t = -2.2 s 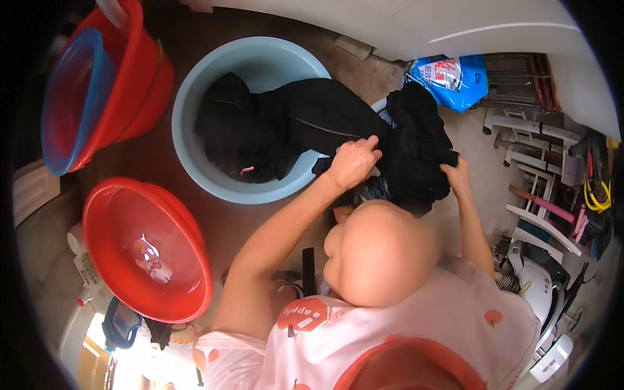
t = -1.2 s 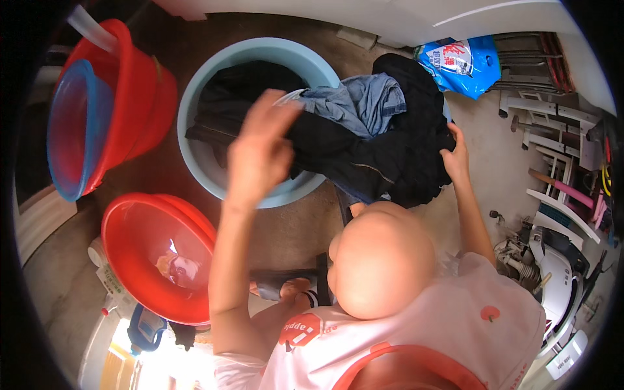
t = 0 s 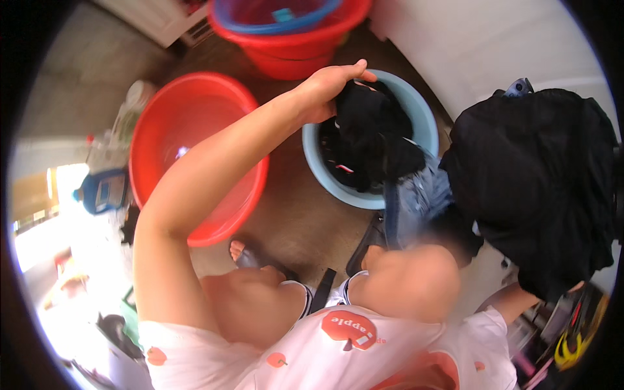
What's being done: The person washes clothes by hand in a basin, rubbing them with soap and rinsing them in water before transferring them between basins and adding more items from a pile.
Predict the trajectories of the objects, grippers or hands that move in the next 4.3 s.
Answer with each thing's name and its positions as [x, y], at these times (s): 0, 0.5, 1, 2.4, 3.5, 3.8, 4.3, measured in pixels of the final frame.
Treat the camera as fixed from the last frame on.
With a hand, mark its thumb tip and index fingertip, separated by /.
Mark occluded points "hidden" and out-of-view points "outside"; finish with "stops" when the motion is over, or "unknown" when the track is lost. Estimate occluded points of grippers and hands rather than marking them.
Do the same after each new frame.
black shirt: [531, 180] [275, 104] [201, 151] [171, 144] [193, 144] [139, 154] [198, 153]
black garment with zipper: [372, 125] [261, 140] [178, 162] stops
left hand: [364, 67]/[375, 80] [228, 128]/[258, 120] [204, 167]/[192, 153] [150, 158]/[150, 148] [168, 155]/[170, 156] [99, 167]/[106, 163] [178, 160]/[177, 152]
right hand: [569, 261]/[579, 250] [264, 149]/[218, 119] [210, 154]/[204, 133] [181, 97]/[189, 94] [196, 117]/[205, 116] [165, 77]/[165, 70] [217, 123]/[211, 106]

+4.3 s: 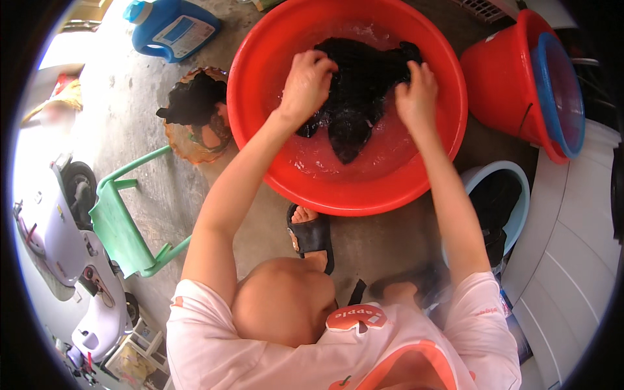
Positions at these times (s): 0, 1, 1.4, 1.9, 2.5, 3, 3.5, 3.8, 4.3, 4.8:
black shirt: [356, 90] [369, 101] [349, 78] [351, 91] [388, 82] [341, 90] [354, 90] [341, 91] [377, 76] [346, 96]
left hand: [329, 76]/[334, 67] [269, 75]/[276, 71] [287, 51]/[290, 41] [330, 97]/[339, 67] [305, 74]/[301, 64] [269, 56]/[279, 47] [361, 110]/[355, 83] [331, 95]/[330, 76] [279, 71]/[278, 57] [301, 147]/[300, 136]
right hand: [401, 84]/[409, 63] [469, 107]/[458, 87] [416, 66]/[425, 54] [367, 95]/[385, 64] [536, 53]/[525, 36] [381, 5]/[363, 2] [391, 109]/[400, 89] [387, 101]/[400, 101] [511, 73]/[504, 62] [448, 103]/[450, 104]

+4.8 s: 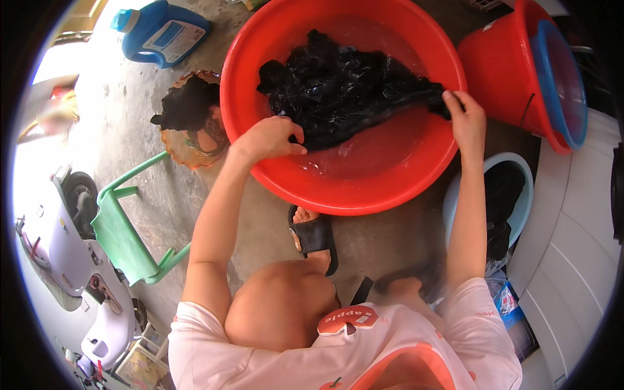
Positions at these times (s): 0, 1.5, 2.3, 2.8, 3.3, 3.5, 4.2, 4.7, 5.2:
black shirt: [341, 93] [312, 74] [341, 106] [352, 118] [355, 104] [351, 107] [366, 82] [355, 106] [343, 89]
left hand: [298, 147]/[297, 135] [142, 25]/[167, 8] [326, 61]/[319, 47] [325, 78]/[322, 73] [332, 103]/[320, 99] [326, 106]/[314, 108] [327, 65]/[367, 29] [332, 68]/[349, 52] [303, 48]/[322, 38]
right hand: [447, 95]/[448, 96] [458, 55]/[456, 39] [357, 71]/[360, 53] [375, 79]/[381, 61] [407, 122]/[416, 107] [374, 132]/[388, 128] [393, 63]/[416, 48] [378, 77]/[377, 55] [392, 55]/[388, 46]

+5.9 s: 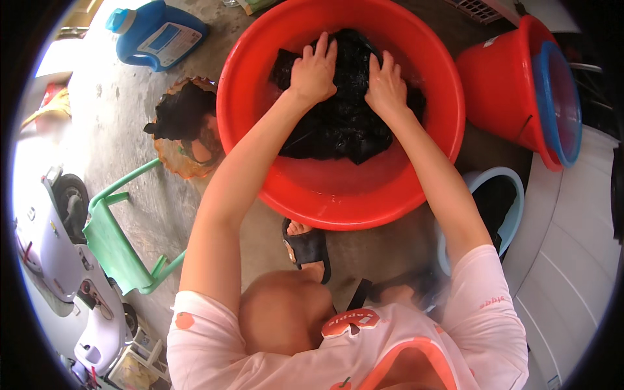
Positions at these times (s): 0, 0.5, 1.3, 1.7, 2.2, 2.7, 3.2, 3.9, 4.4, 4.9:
black shirt: [346, 105] [348, 104] [343, 105] [344, 110] [407, 125] [591, 255] [356, 106] [349, 115] [398, 138] [459, 91]
left hand: [323, 81]/[334, 44] [315, 73]/[333, 53] [320, 150]/[325, 145] [310, 165]/[307, 162] [121, 1]/outside unknown
right hand: [373, 89]/[374, 55] [375, 81]/[378, 60] [384, 157]/[376, 146] [378, 163]/[379, 161] [580, 68]/[551, 20] unknown

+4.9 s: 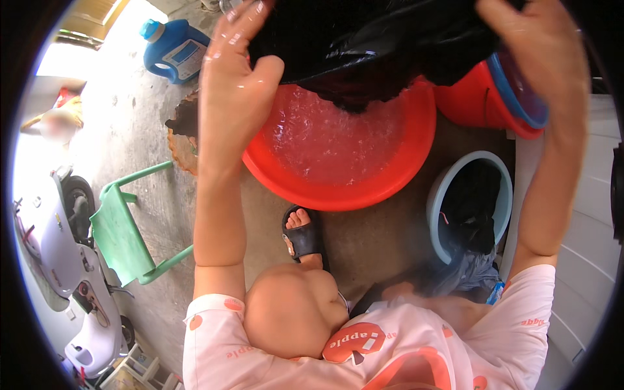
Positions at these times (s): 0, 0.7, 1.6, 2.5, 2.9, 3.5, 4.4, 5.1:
black shirt: [371, 44] [343, 108] [363, 47] [328, 112] [328, 126] [297, 51] [317, 114] [349, 123]
left hand: [264, 60]/[265, 6] [317, 141]/[317, 123] [257, 31]/outside [302, 147]/[306, 136] [275, 145]/[293, 124] [147, 12]/outside [313, 160]/[317, 148] [339, 104]/[342, 70]
right hand: [465, 2]/outside [361, 150]/[351, 131] outside [350, 155]/[344, 137] [347, 165]/[341, 149] [435, 31]/outside [364, 163]/[369, 163] [345, 98]/[350, 90]

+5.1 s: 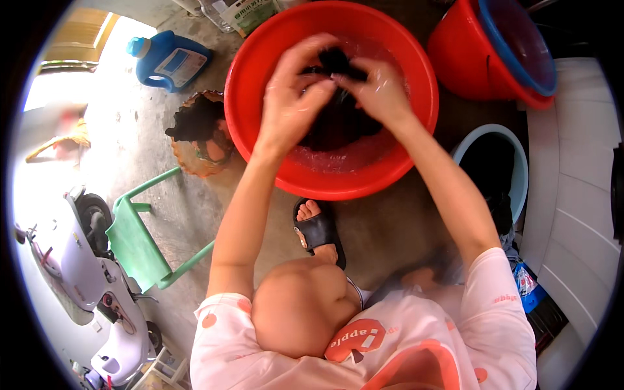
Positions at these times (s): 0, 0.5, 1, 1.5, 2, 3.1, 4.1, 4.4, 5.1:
black shirt: [339, 107] [363, 15] [344, 90] [327, 89] [325, 82] [355, 111] [358, 119] [373, 116] [315, 132]
left hand: [325, 89]/[323, 53] [307, 57]/[305, 49] [274, 97]/[273, 75] [331, 108]/[320, 78] [328, 103]/[313, 73] [337, 129]/[342, 114] [344, 103]/[347, 89] [366, 120]/[367, 107] [298, 120]/[299, 106]

